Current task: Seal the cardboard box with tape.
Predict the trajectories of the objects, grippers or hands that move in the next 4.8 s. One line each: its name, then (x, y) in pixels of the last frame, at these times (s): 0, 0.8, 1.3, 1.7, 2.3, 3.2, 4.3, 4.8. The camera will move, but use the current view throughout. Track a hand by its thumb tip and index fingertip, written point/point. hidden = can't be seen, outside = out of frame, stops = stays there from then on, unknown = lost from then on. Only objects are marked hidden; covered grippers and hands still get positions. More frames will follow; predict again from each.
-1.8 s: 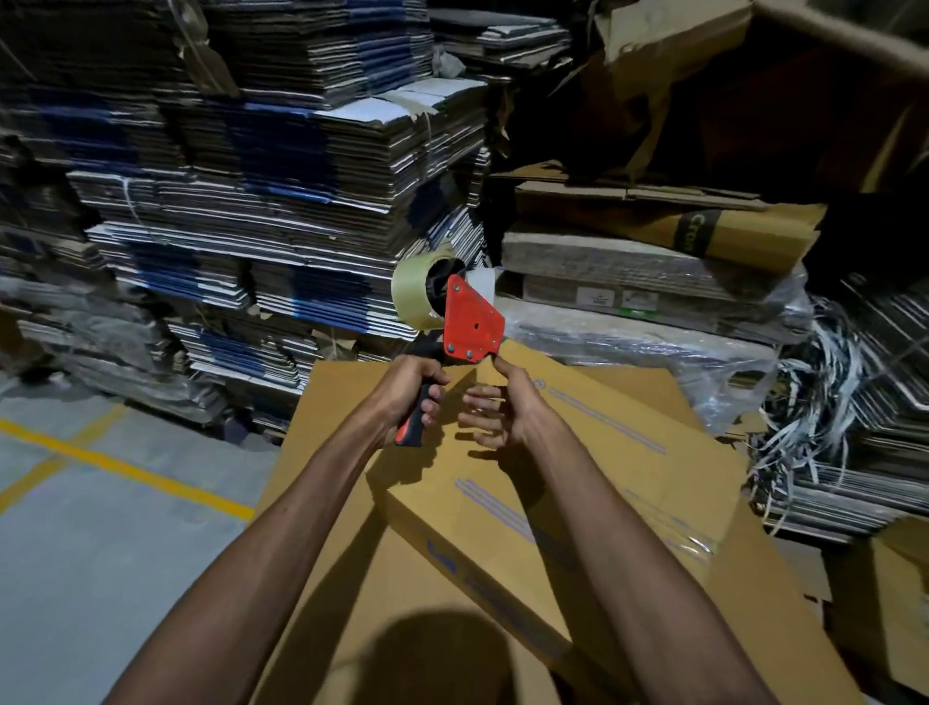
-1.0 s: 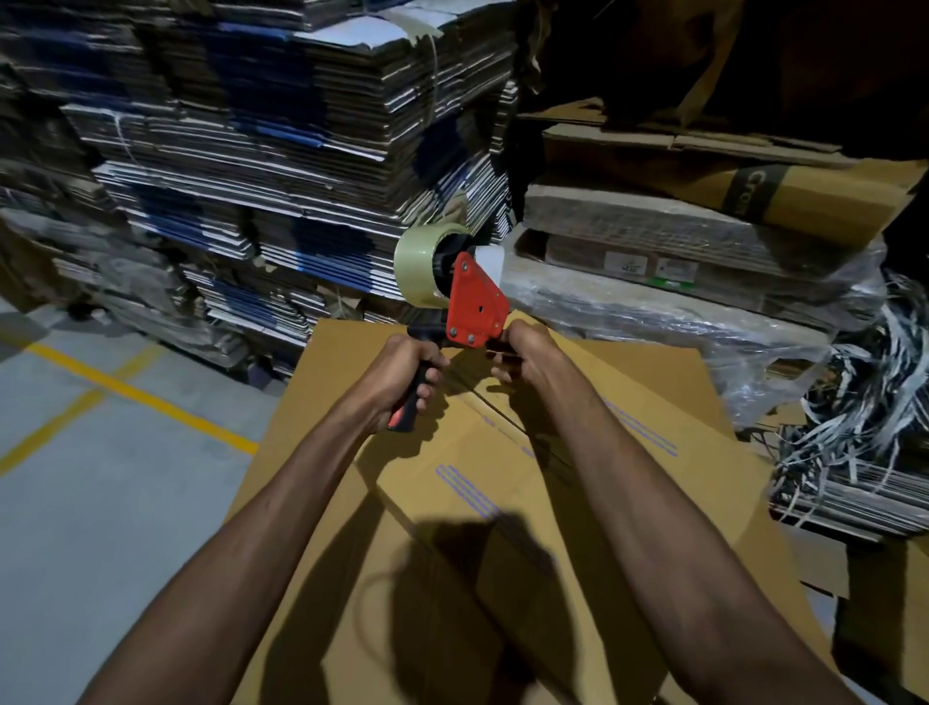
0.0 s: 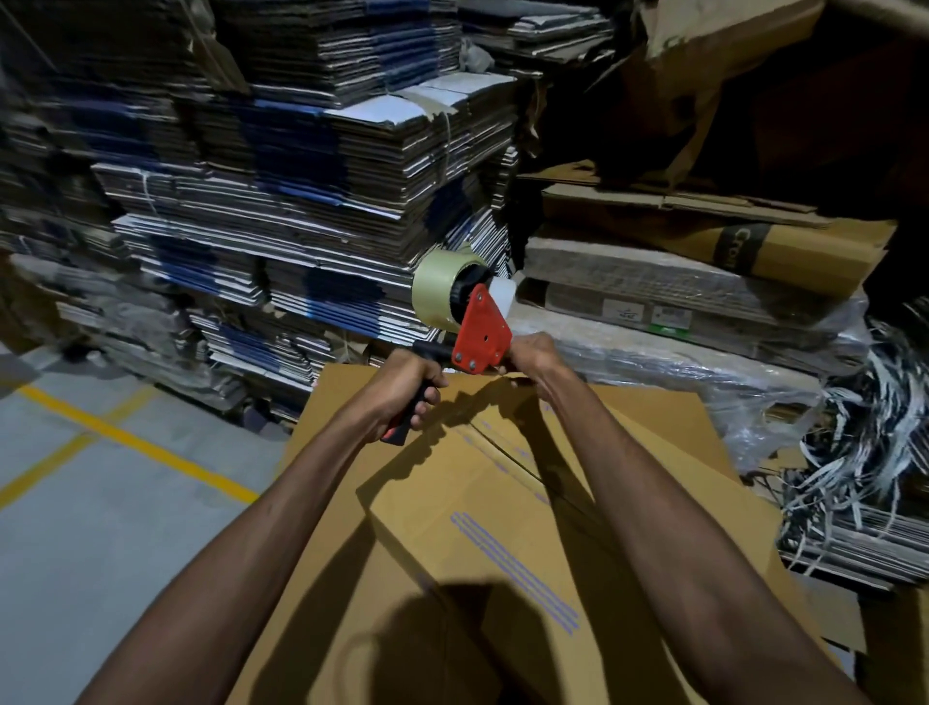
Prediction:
red tape dispenser: (459, 331) (447, 356) (459, 370) (459, 374) (459, 375) (435, 392) (403, 422) (345, 453)
brown cardboard box with blue print: (566, 523) (563, 521) (567, 519) (566, 523) (568, 513) (564, 504) (569, 528) (549, 528)
left hand: (436, 382)/(439, 380) (426, 404)/(427, 400) (437, 416)/(441, 413) (436, 413)/(444, 409) (432, 414)/(443, 417) (407, 423)/(409, 438) (375, 451)/(377, 463) (315, 487)/(313, 505)
right hand: (502, 351)/(497, 359) (530, 338)/(541, 343) (523, 344)/(537, 353) (525, 352)/(542, 354) (526, 344)/(536, 367) (497, 366)/(529, 369) (452, 442)/(451, 416) (446, 455)/(445, 420)

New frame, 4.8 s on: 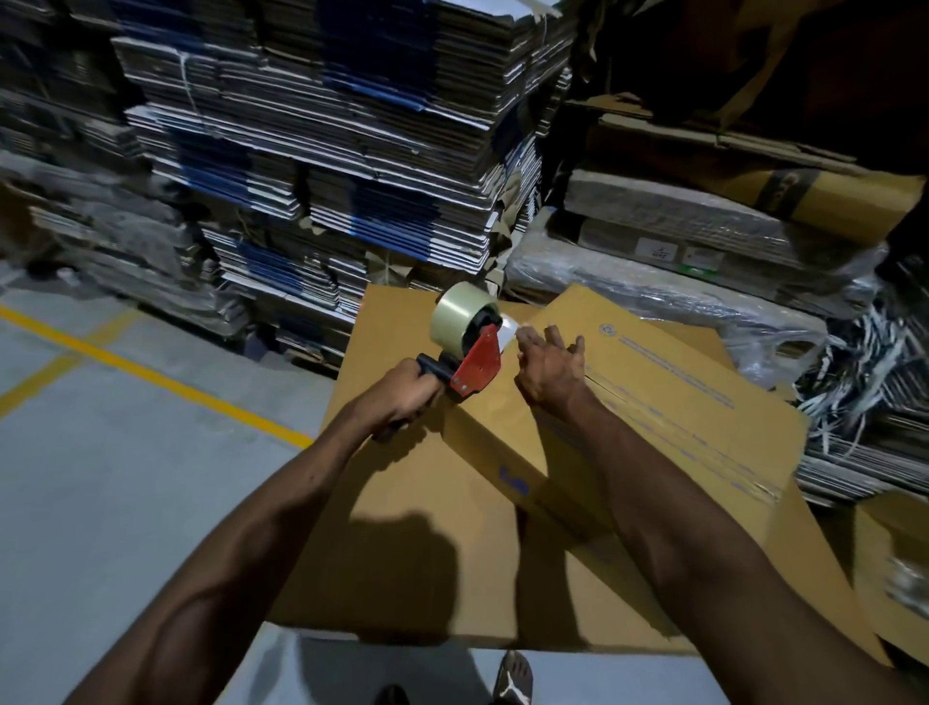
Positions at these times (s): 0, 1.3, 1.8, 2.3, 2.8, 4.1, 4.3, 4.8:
red tape dispenser: (462, 353) (414, 402) (431, 405) (433, 409) (405, 441) (382, 423) stops
brown cardboard box with blue print: (624, 429) (638, 431) (640, 433) (640, 433) (642, 432) (613, 485) (615, 483) (607, 471)
left hand: (433, 384)/(434, 398) (382, 438)/(389, 449) (398, 437)/(398, 449) (398, 445)/(399, 449) (363, 479)/(355, 484) (455, 365)/(445, 347) (460, 357)/(451, 352) (470, 334)/(458, 363)
right hand: (526, 366)/(521, 336) (465, 423)/(482, 363) (432, 397)/(477, 356) (432, 405)/(462, 395) (438, 443)/(464, 391) (468, 390)/(467, 365) (483, 361)/(478, 345) (564, 323)/(578, 352)

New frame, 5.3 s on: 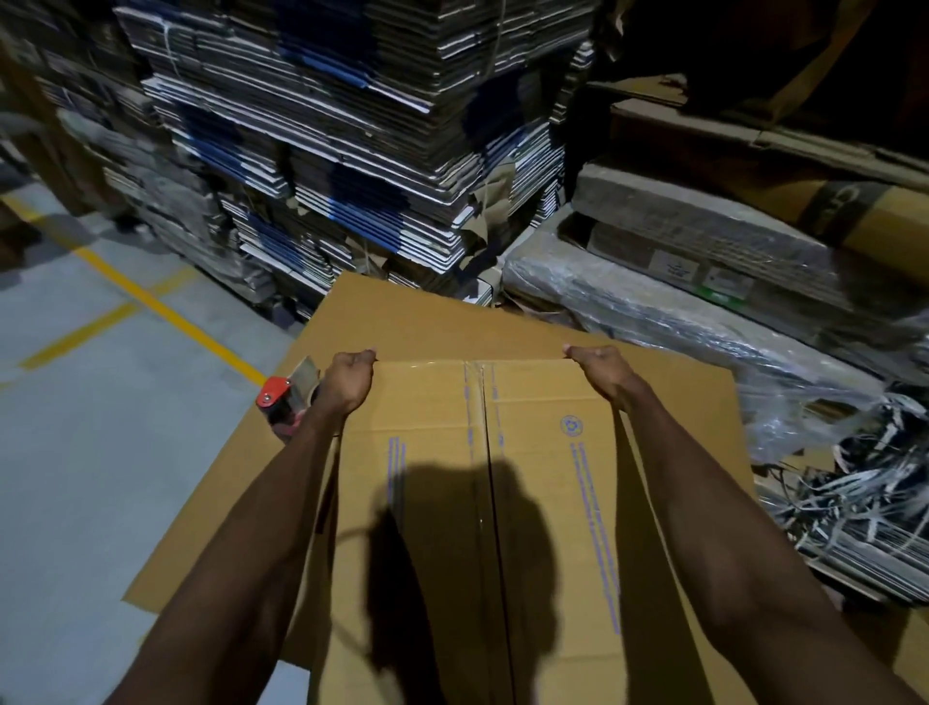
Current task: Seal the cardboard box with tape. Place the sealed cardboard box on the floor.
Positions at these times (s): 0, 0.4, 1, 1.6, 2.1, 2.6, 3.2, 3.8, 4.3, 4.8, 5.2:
brown cardboard box with blue print: (486, 523) (487, 522) (488, 523) (492, 530) (493, 550) (483, 637) (489, 654) (513, 568) outside outside hidden
left hand: (373, 348)/(361, 389) (450, 352)/(441, 360) (446, 351)/(453, 357) (382, 376)/(357, 352) (392, 472)/(368, 428) (377, 686)/(353, 605) (368, 704)/(347, 622) (418, 549)/(383, 490) outside unknown
right hand: (560, 348)/(561, 365) (472, 344)/(471, 356) (459, 353)/(467, 360) (578, 365)/(594, 342) (592, 451)/(617, 412) (612, 646)/(645, 588) (613, 673)/(653, 614) (567, 519)/(602, 459) outside/(633, 561) outside outside

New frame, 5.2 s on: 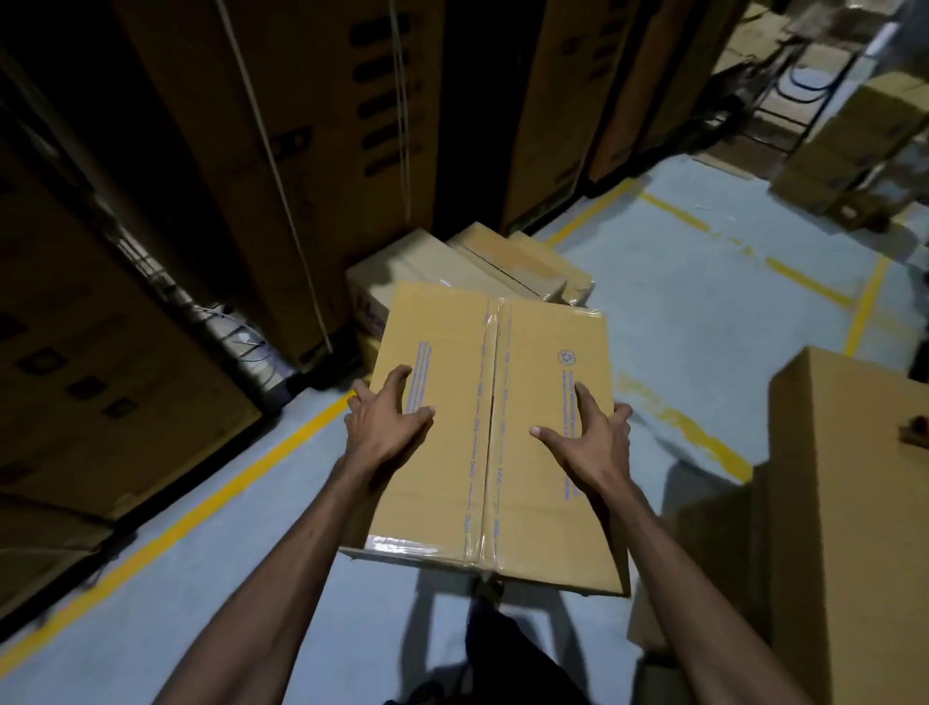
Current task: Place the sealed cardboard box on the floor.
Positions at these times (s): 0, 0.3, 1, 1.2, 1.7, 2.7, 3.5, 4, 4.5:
brown cardboard box with blue print: (491, 424) (490, 352) (457, 242) (448, 224) (448, 217) (517, 200) hidden hidden hidden
left hand: (431, 409)/(407, 371) (438, 347)/(412, 322) (421, 256)/(395, 245) (417, 241)/(390, 239) (422, 257)/(404, 258) (546, 332)/(526, 347) (912, 565)/outside outside outside
right hand: (532, 427)/(580, 384) (524, 352)/(556, 316) (482, 243)/(498, 219) (471, 231)/(479, 208) (462, 217)/(460, 216) (538, 333)/(515, 337) (881, 581)/(912, 620) outside outside

